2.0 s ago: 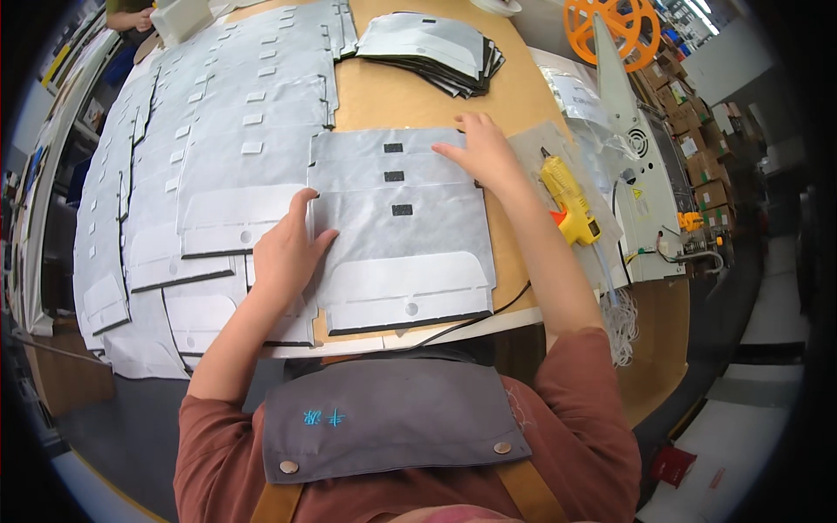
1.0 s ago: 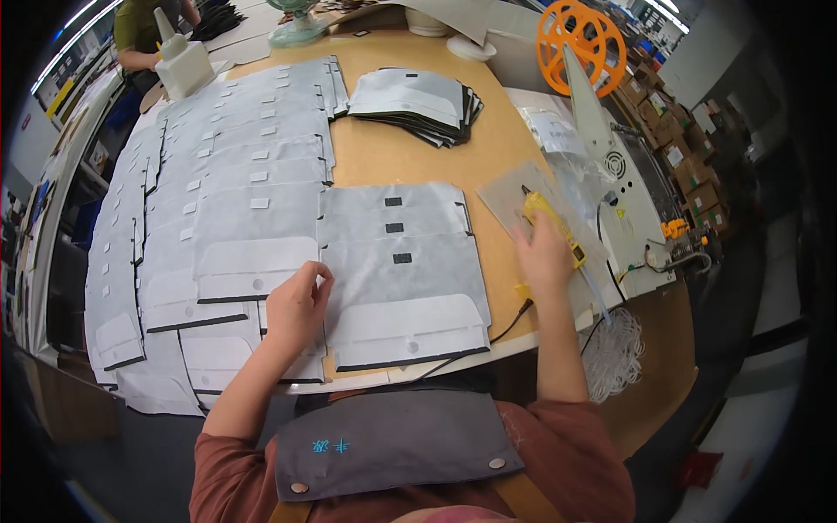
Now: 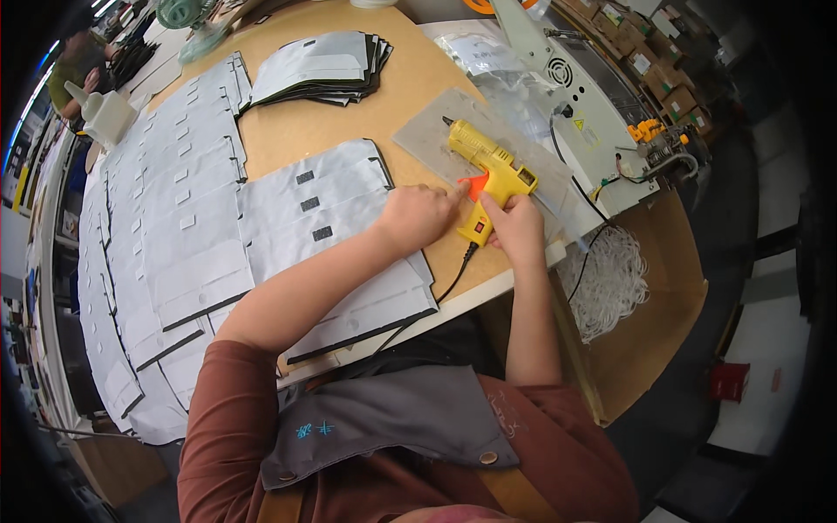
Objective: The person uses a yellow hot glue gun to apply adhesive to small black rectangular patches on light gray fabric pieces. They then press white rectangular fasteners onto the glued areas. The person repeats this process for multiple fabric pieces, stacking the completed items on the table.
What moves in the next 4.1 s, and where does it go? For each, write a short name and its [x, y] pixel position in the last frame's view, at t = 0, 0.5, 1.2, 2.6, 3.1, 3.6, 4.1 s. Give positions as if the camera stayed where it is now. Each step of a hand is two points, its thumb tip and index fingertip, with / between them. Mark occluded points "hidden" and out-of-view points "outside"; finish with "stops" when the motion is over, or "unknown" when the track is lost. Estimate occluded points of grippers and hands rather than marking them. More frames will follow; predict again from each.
yellow hot glue gun: [494, 166] [499, 168] [702, 77] [428, 243] stops
left hand: [447, 213]/[462, 185] [445, 205]/[448, 179] [448, 243]/[449, 230] [310, 301]/[310, 268] stops
right hand: [478, 196]/[500, 211] [478, 197]/[501, 195] [662, 138]/[672, 106] [416, 284]/[404, 243] stops

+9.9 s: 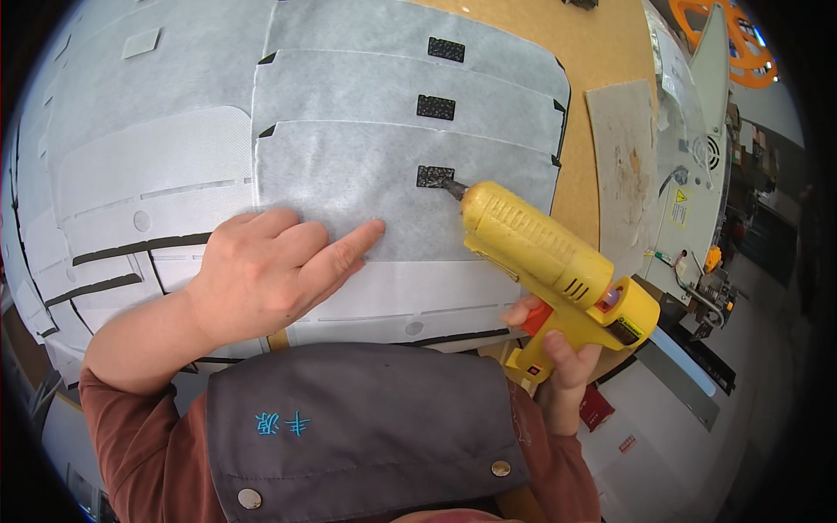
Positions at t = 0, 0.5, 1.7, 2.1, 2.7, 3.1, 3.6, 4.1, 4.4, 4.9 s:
yellow hot glue gun: [562, 278] [564, 269] [563, 269] [562, 273] [620, 256] [635, 228] [634, 236] stops
white rectangular fastener: hidden hidden hidden hidden hidden hidden [380, 359] [421, 339] [435, 193] [435, 177]
bunch of white fasteners: hidden hidden hidden hidden hidden [277, 305] [330, 343] hidden hidden hidden
right hand: [540, 339]/[546, 277] [547, 329]/[550, 268] [546, 327]/[550, 266] [545, 332]/[548, 271] [623, 305]/[598, 267] [643, 254]/[625, 233] [580, 302]/[591, 301] [437, 301]/[456, 301] [451, 187]/[467, 193] [446, 174]/[467, 181]

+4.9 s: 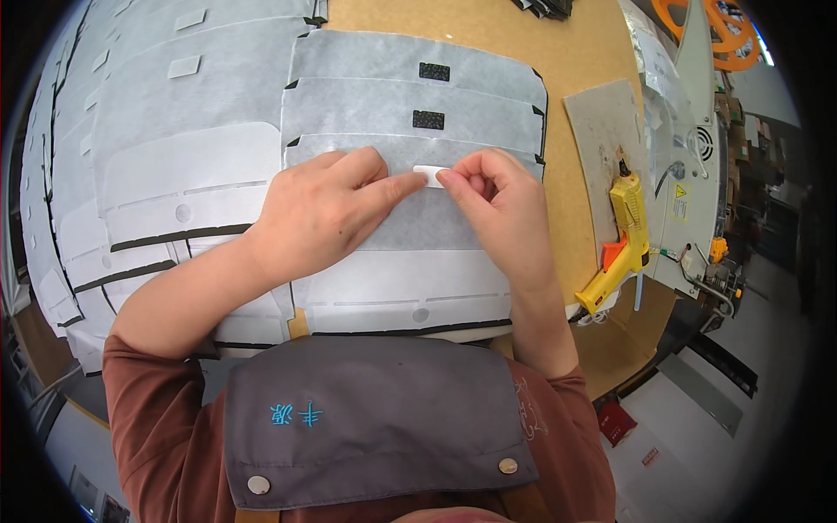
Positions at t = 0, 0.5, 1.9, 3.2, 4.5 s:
yellow hot glue gun: [630, 229] [630, 229] [621, 227] [789, 289] [561, 197]
left hand: [383, 197]/[422, 176] [384, 200]/[422, 177] [381, 192]/[418, 159] [389, 374]/[395, 362] [345, 192]/[363, 165]
right hand: [443, 177]/[462, 183] [444, 219]/[445, 180] [602, 248]/[620, 263] [776, 314]/[787, 271] [561, 261]/[552, 193]

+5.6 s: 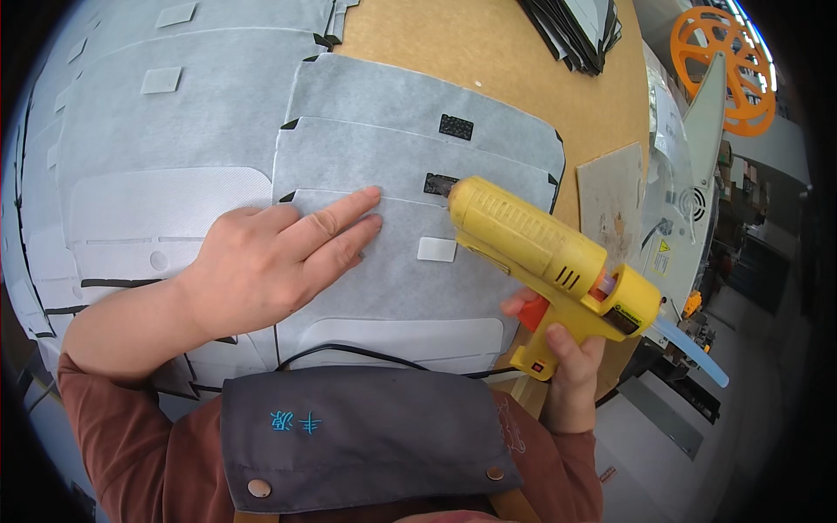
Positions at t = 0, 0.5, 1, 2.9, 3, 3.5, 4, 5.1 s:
right hand: [547, 333]/[543, 265] [559, 326]/[555, 261] [561, 327]/[556, 264] [565, 326]/[554, 268] [565, 327]/[554, 268] [551, 324]/[549, 262] [551, 336]/[550, 275] [559, 325]/[555, 264]

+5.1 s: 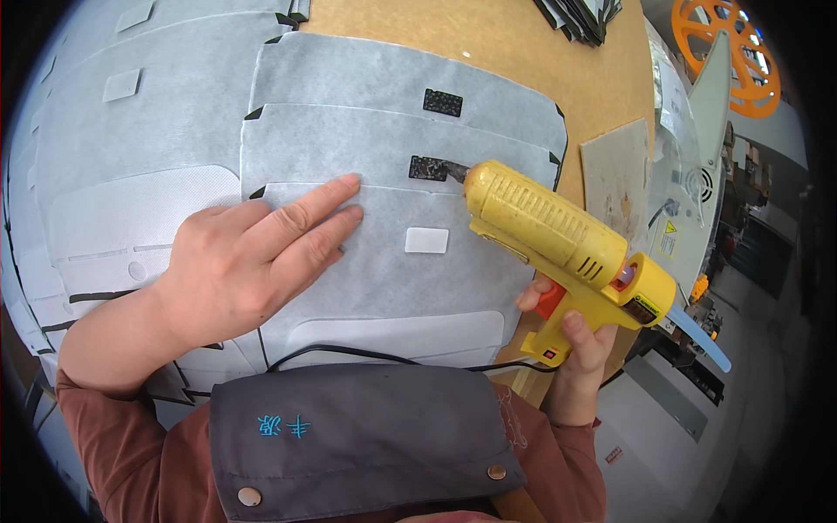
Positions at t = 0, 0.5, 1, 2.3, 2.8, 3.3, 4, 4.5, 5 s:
yellow hot glue gun: [575, 258] [575, 266] [574, 266] [574, 255] [572, 265] [568, 253] [628, 232] [646, 288] [646, 288]
white rectangular fastener: hidden hidden hidden hidden hidden hidden [316, 315] [374, 362] [451, 349]
bunch of white fasteners: hidden hidden hidden hidden hidden hidden [264, 310] [324, 364] hidden
left hand: [310, 247]/[341, 212] [311, 246]/[343, 211] [311, 247]/[342, 212] [312, 246]/[342, 212] [311, 243]/[344, 211] [310, 244]/[344, 212] [294, 355]/[347, 203] [379, 380]/[408, 281] [377, 354]/[403, 336]
right hand: [564, 319]/[559, 251] [561, 325]/[559, 259] [561, 324]/[559, 257] [565, 314]/[559, 249] [562, 324]/[556, 258] [558, 314]/[554, 248] [636, 253]/[610, 243] [551, 326]/[564, 313] [460, 353]/[481, 357]

